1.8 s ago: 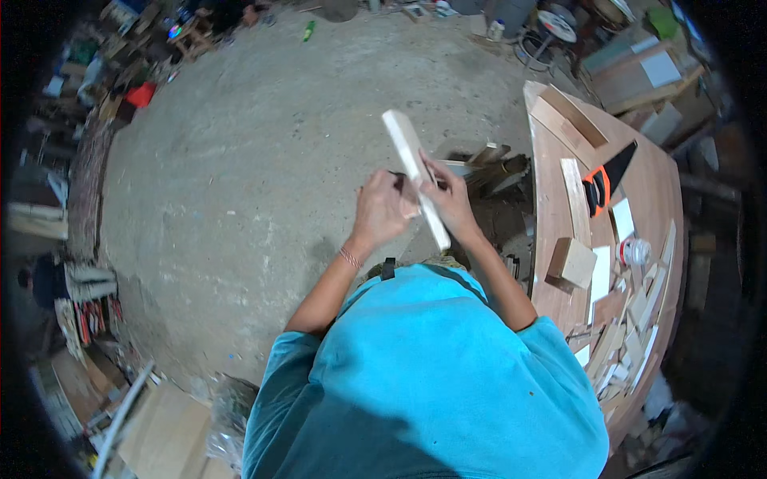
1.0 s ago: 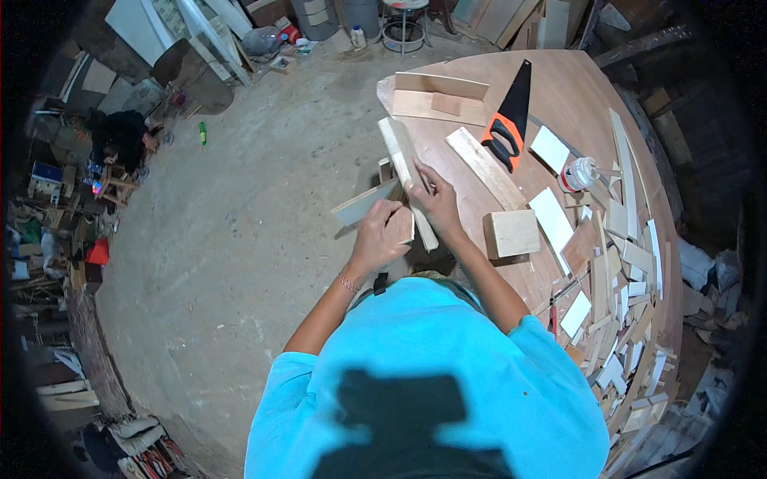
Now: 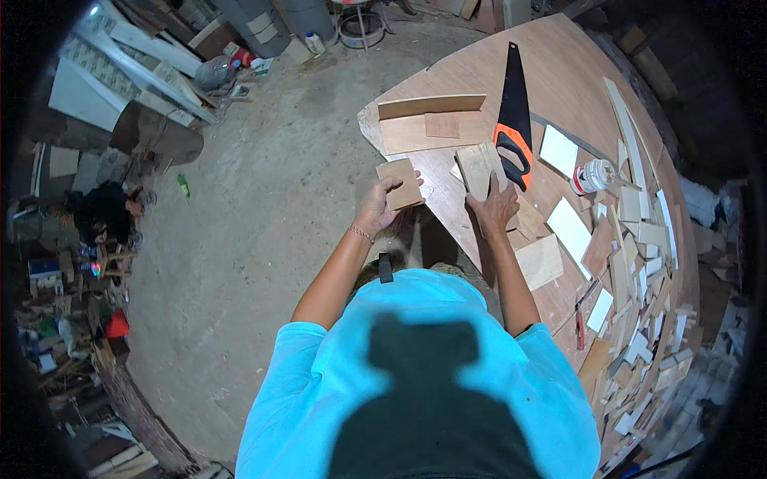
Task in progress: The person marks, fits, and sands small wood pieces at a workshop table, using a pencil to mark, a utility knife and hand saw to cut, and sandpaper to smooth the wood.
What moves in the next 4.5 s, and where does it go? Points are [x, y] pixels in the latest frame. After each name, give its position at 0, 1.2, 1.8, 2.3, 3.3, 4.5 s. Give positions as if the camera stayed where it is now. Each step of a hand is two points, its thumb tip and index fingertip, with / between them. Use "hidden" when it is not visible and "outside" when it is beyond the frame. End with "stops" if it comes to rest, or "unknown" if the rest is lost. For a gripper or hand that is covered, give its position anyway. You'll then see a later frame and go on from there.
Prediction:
small square plywood piece: [399, 183] [381, 135] stops
left hand: [400, 182]/[410, 170] [385, 141]/[380, 135] [376, 135]/[373, 112] [371, 142]/[362, 122] [372, 139]/[370, 134] [374, 131]/[372, 112]
right hand: [470, 197]/[494, 174] [388, 160]/[392, 152] [382, 153]/[391, 148] [386, 154]/[393, 147] [387, 154]/[392, 140] [382, 149]/[388, 138]

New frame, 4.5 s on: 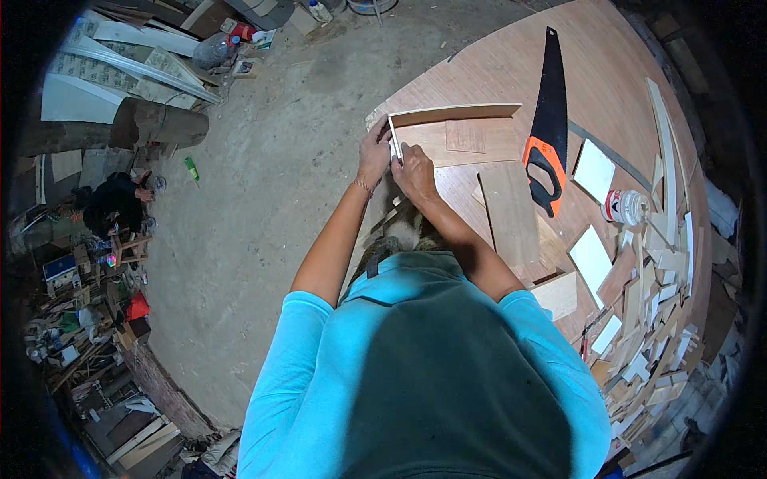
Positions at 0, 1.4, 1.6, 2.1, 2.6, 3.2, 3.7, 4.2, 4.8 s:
small square plywood piece: [394, 139] [445, 205] [478, 233] [565, 314] [558, 311] [555, 308] [552, 308] [551, 309] [553, 315]
red utility knife: [584, 345] [584, 345] [584, 345] [584, 345] [584, 335] [566, 332] stops
black marking pencil: hidden [476, 228] [510, 248] [604, 321] stops
left hand: [387, 136]/[385, 113] [440, 204]/[442, 190] [476, 237]/[476, 227] [567, 315]/[565, 309] [557, 311]/[556, 305] [554, 313]/[554, 304] [550, 310]/[552, 304] [547, 310]/[551, 307] [547, 317]/[554, 312]
right hand: [396, 160]/[403, 146] [463, 224]/[463, 211] [500, 243]/[500, 233] [585, 324]/[588, 316] [576, 345]/[580, 342] [559, 341]/[558, 339] [560, 346]/[559, 343] stops

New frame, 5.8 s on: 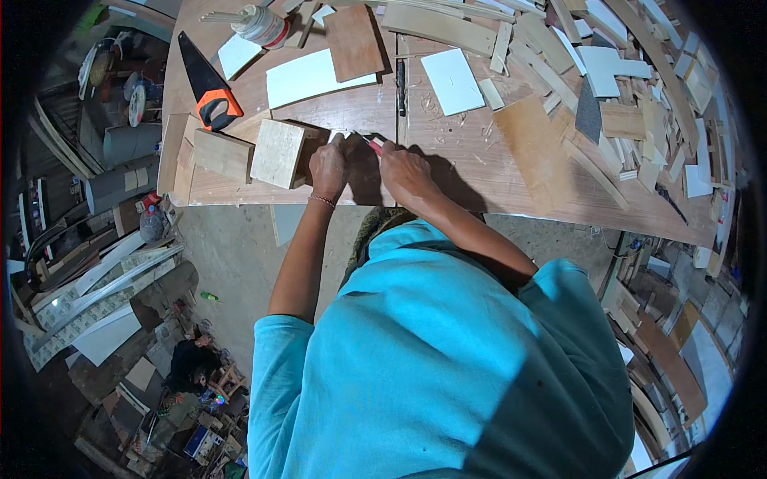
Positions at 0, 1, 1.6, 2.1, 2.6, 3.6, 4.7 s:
small square plywood piece: [350, 146] [351, 146] [352, 146] [352, 146] [361, 147] [326, 140] [270, 172]
red utility knife: [375, 147] [376, 147] [370, 142] [374, 146] [379, 144] [313, 99] [273, 147]
left hand: [345, 149]/[341, 148] [347, 152]/[341, 145] [354, 153]/[343, 146] [352, 155]/[342, 145] [356, 150]/[350, 148] [335, 146]/[329, 140] [268, 180]/[263, 178]
right hand: [386, 156]/[393, 157] [383, 155]/[391, 156] [377, 149]/[385, 151] [386, 154]/[391, 154] [386, 150]/[391, 152] [328, 110]/[335, 98] [294, 146]/[307, 141]

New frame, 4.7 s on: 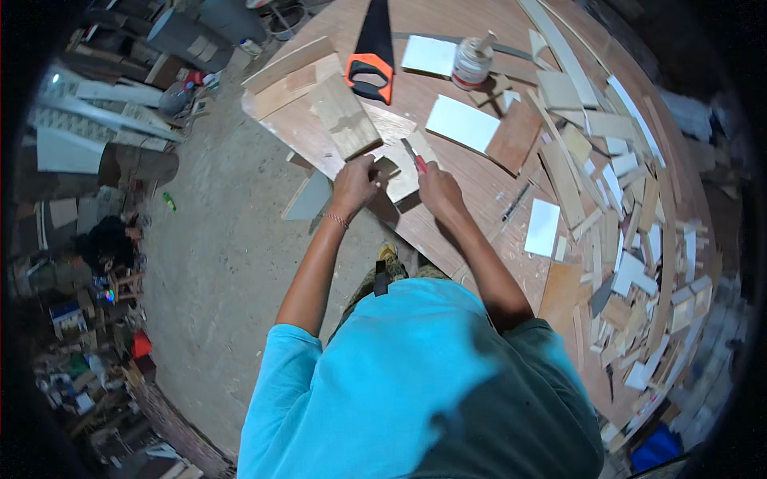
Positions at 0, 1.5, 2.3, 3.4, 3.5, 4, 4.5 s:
small square plywood piece: [382, 171] [401, 168] stops
left hand: [376, 175]/[371, 169] [396, 164]/[393, 156] stops
right hand: [422, 172]/[429, 176] [435, 187]/[438, 185] [433, 181]/[434, 185] [432, 180]/[432, 184] [429, 177]/[431, 179] [429, 176]/[429, 181] [432, 182]/[435, 186]

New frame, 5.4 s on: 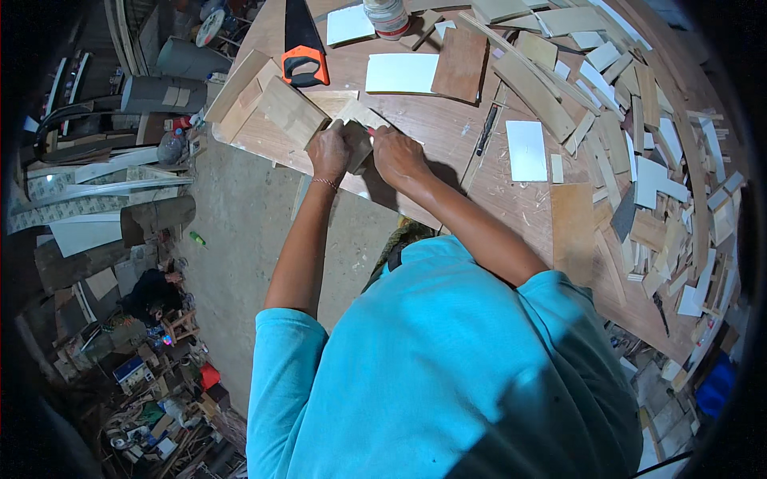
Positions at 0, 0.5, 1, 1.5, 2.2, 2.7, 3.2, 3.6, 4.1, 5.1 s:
small square plywood piece: [356, 143] [352, 143] [354, 138] [362, 141] [352, 168] [340, 176] [340, 177] [353, 174] [356, 154] [349, 159]
red utility knife: [370, 132] [364, 126] [381, 136] [391, 129] [378, 128] [366, 118] [378, 130] [379, 136] [394, 137] [380, 132]
left hand: [342, 138]/[341, 131] [343, 140]/[341, 132] [344, 133]/[340, 119] [366, 138]/[366, 133] [341, 157]/[355, 134] [345, 176]/[355, 146] [340, 177]/[348, 144] [349, 174]/[357, 149] [388, 172]/[321, 144] [338, 161]/[332, 160]
right hand: [377, 138]/[382, 140] [372, 138]/[379, 139] [388, 143]/[395, 145] [376, 133]/[381, 128] [362, 150]/[366, 141] [367, 124]/[377, 132] [366, 140]/[383, 139] [367, 160]/[381, 156] [370, 152]/[382, 153] [375, 143]/[383, 136]

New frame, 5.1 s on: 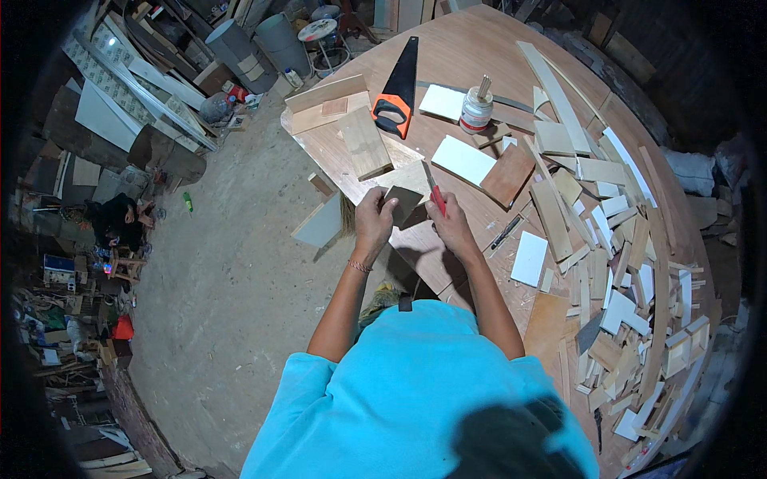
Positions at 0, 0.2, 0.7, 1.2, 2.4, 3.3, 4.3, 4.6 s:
small square plywood piece: [401, 204] [398, 203] [392, 198] [378, 186] [403, 196] stops
red utility knife: [436, 195] [429, 198] [420, 222] [432, 200] [421, 201] [420, 205] [418, 196] [419, 207]
left hand: [394, 201]/[388, 197] [390, 199]/[387, 196] [386, 200]/[387, 198] [380, 188]/[374, 184] [396, 188]/[393, 184] stops
right hand: [430, 201]/[435, 201] [426, 203]/[427, 210] [416, 208]/[416, 228] [429, 210]/[431, 212] [423, 206]/[426, 211] [423, 214]/[427, 218] [422, 204]/[426, 209] [423, 212]/[427, 216]

